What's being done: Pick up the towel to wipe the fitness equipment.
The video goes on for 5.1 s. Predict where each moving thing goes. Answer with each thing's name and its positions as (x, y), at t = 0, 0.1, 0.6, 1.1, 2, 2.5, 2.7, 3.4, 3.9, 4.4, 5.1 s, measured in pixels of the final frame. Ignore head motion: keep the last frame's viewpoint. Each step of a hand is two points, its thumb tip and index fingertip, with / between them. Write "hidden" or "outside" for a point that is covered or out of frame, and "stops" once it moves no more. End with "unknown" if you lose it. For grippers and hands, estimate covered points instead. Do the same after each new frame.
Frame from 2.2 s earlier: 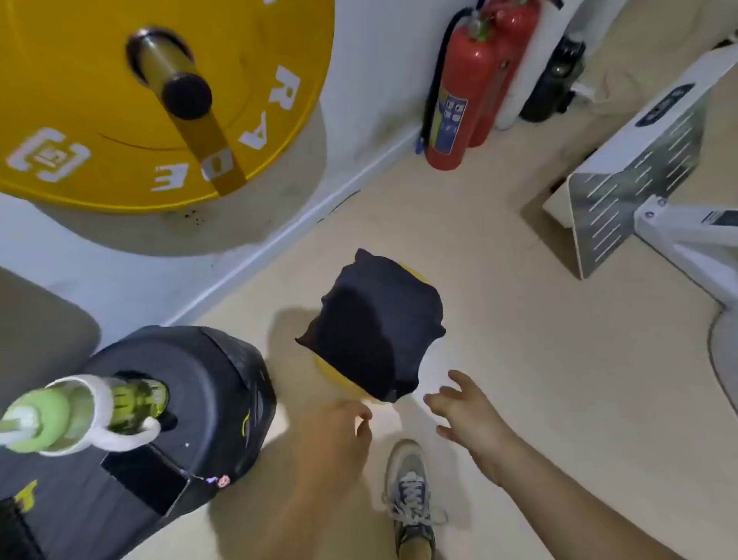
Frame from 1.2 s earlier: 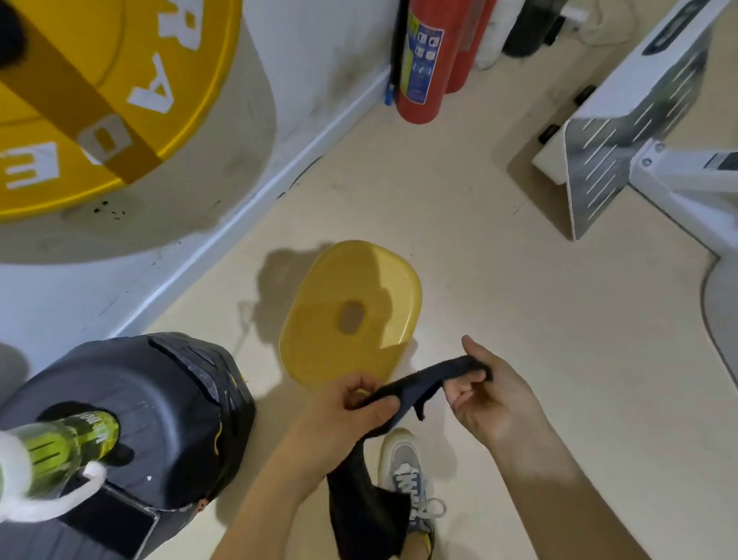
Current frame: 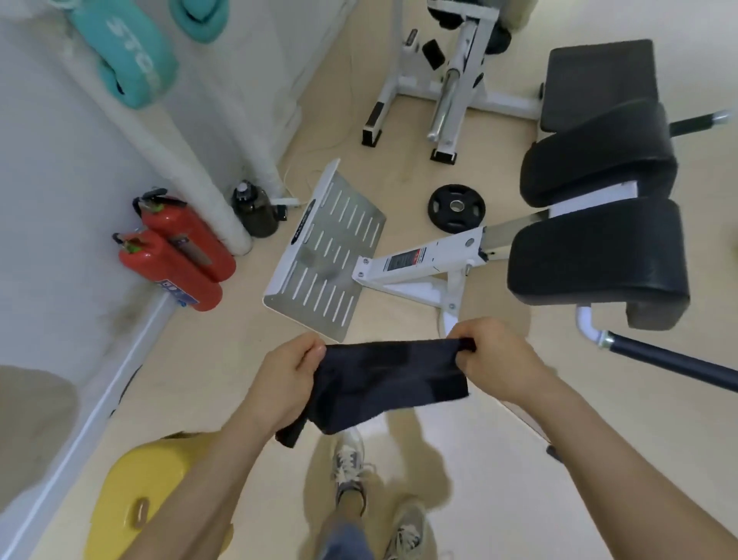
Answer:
black towel: (383, 378) (397, 332) (456, 157) (566, 164) (544, 188) (471, 224) (449, 229) (392, 248) (404, 248) (374, 267) (364, 260)
left hand: (318, 347)/(323, 369) (338, 321)/(348, 342) (413, 170)/(421, 173) (531, 193)/(545, 192) (559, 218)/(558, 194) (469, 254)/(466, 237) (442, 243)/(441, 230) (398, 273)/(393, 250) unknown
right hand: (471, 354)/(451, 361) (479, 325)/(463, 326) (527, 145)/(511, 147) (616, 196)/(608, 195) (541, 218)/(557, 186) (461, 247)/(468, 219) (448, 249)/(456, 230) (380, 260)/(387, 247) (399, 257)/(409, 251) (373, 280)/(375, 264) (359, 277)/(362, 260)

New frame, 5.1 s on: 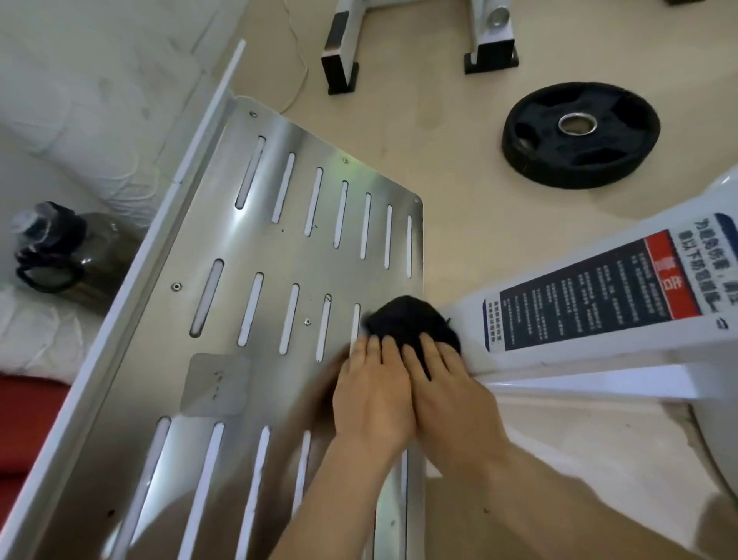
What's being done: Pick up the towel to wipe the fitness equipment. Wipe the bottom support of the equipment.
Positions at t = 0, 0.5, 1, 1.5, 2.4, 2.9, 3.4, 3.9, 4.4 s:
black towel: (409, 326) (407, 365) (418, 365) (428, 342) (456, 374) (556, 409) (615, 382) (603, 373) (640, 377)
left hand: (392, 366)/(385, 319) (405, 443)/(408, 403) (384, 374)/(408, 334) (429, 332)/(427, 324) (425, 390)/(430, 344) (565, 453)/(522, 394) (602, 458)/(600, 383) (593, 439)/(589, 364) (627, 378)/(627, 311)
right hand: (409, 386)/(402, 329) (424, 454)/(408, 407) (424, 418)/(414, 380) (434, 386)/(430, 362) (547, 437)/(517, 410) (613, 413)/(605, 412) (627, 377)/(641, 329) (611, 384)/(619, 342) (659, 427)/(669, 356)

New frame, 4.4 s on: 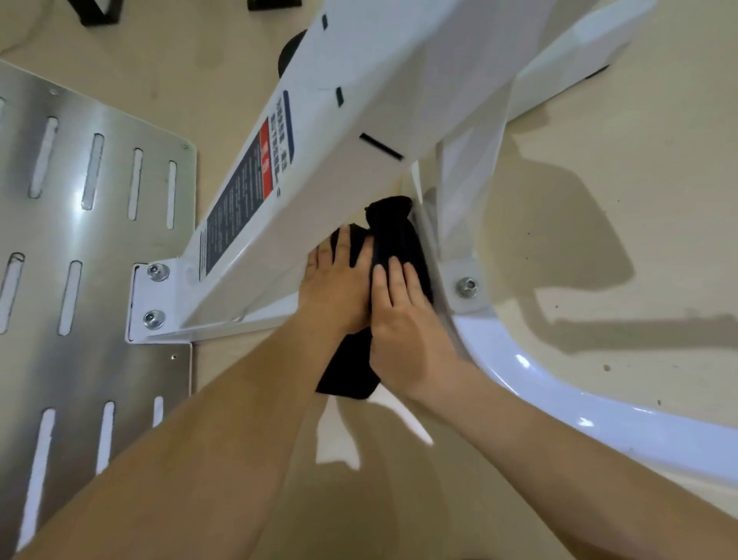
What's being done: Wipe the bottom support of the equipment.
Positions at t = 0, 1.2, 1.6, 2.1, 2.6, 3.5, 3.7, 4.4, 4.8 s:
black towel: (375, 283) (341, 299) (354, 344) (218, 378) (369, 360) (216, 514) outside outside outside
left hand: (376, 288)/(369, 227) (309, 367)/(297, 326) (327, 328)/(347, 319) (186, 352)/(192, 358) (359, 318)/(363, 316) (173, 517)/(186, 493) outside/(128, 544) outside outside
right hand: (380, 320)/(384, 258) (303, 307)/(289, 261) (340, 321)/(321, 313) (205, 356)/(191, 358) (368, 318)/(363, 319) (184, 511)/(179, 442) outside/(141, 517) outside outside

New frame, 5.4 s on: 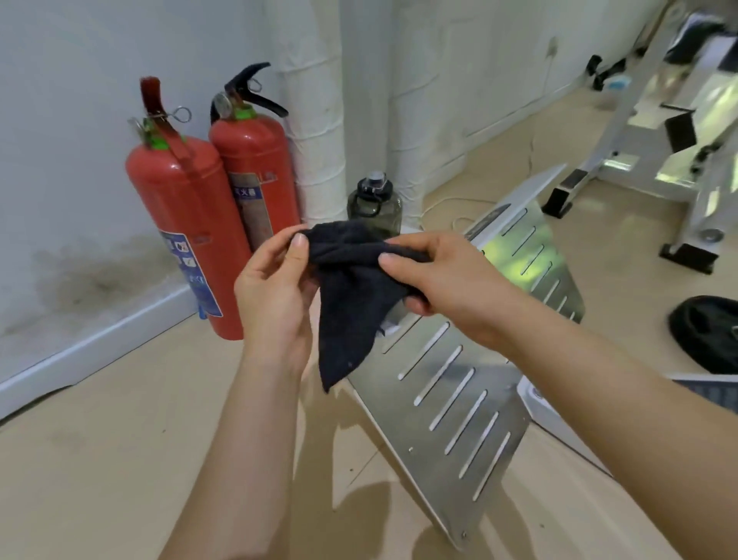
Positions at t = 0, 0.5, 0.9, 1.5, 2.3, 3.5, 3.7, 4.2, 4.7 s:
black towel: (352, 289) (412, 329) (424, 311) (394, 293) (511, 192) (543, 172) (532, 171) (492, 215) (524, 223)
left hand: (306, 241)/(311, 231) (410, 329)/(408, 294) (402, 283)/(409, 275) (438, 289)/(425, 278) (532, 222)/(511, 193) (565, 175)/(544, 168) (553, 191)/(534, 174) (493, 247)/(477, 223) (510, 225)/(489, 231)
right hand: (382, 261)/(367, 271) (448, 297)/(439, 258) (399, 266)/(411, 284) (422, 263)/(427, 273) (524, 181)/(529, 175) (549, 166)/(569, 166) (539, 167)/(562, 159) (487, 216)/(517, 196) (565, 224)/(582, 218)

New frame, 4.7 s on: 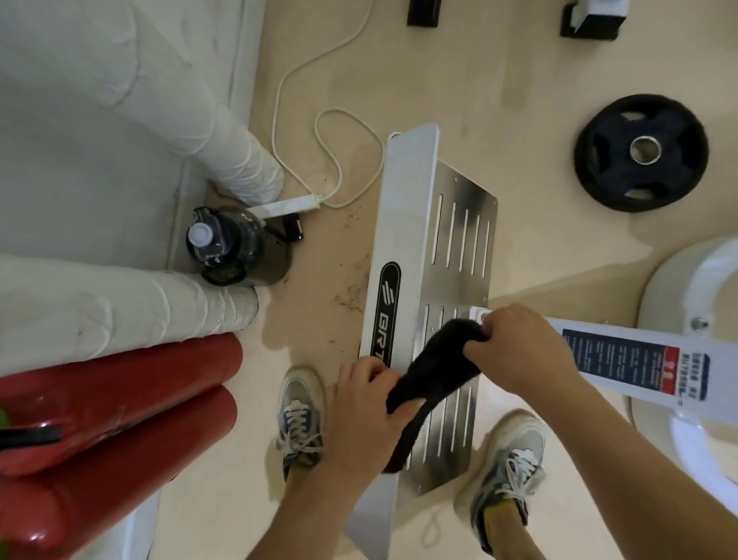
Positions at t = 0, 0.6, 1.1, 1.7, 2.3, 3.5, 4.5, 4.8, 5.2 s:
black towel: (436, 372) (403, 326) (406, 202) (374, 352) (355, 411) (385, 544) (484, 390) (510, 383) (552, 373)
left hand: (425, 396)/(405, 389) (418, 327)/(386, 287) (416, 237)/(396, 206) (382, 389)/(362, 354) (360, 431)/(344, 397) outside/(387, 558) (476, 376)/(475, 366) (481, 364)/(479, 364) (540, 394)/(547, 369)
right hand: (474, 336)/(492, 352) (416, 369)/(408, 354) (387, 197)/(427, 164) (364, 335)/(356, 302) (358, 431)/(350, 381) (402, 549)/(387, 550) (503, 395)/(499, 381) (546, 377)/(542, 380) (563, 367)/(558, 348)

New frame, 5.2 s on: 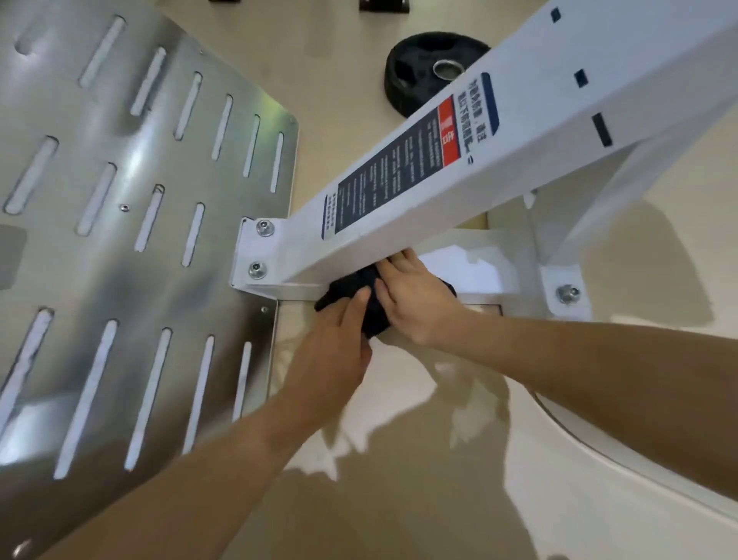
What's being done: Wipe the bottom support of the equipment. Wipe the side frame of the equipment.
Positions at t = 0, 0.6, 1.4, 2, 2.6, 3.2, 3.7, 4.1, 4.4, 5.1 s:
black towel: (371, 294) (435, 240) (483, 236) (619, 389) (572, 377) (582, 389) (686, 473) (650, 462) outside outside
left hand: (362, 336)/(364, 289) (415, 303)/(423, 245) (479, 250)/(483, 224) (569, 335)/(581, 348) (576, 340)/(538, 314) (544, 369)/(552, 299) (638, 435)/(698, 382) (613, 442)/(657, 373) outside outside
right hand: (379, 274)/(376, 258) (440, 265)/(466, 232) (464, 281)/(486, 241) (692, 333)/(676, 334) (570, 325)/(578, 304) (544, 337)/(592, 284) (660, 483)/(667, 386) (595, 421)/(616, 378) outside outside

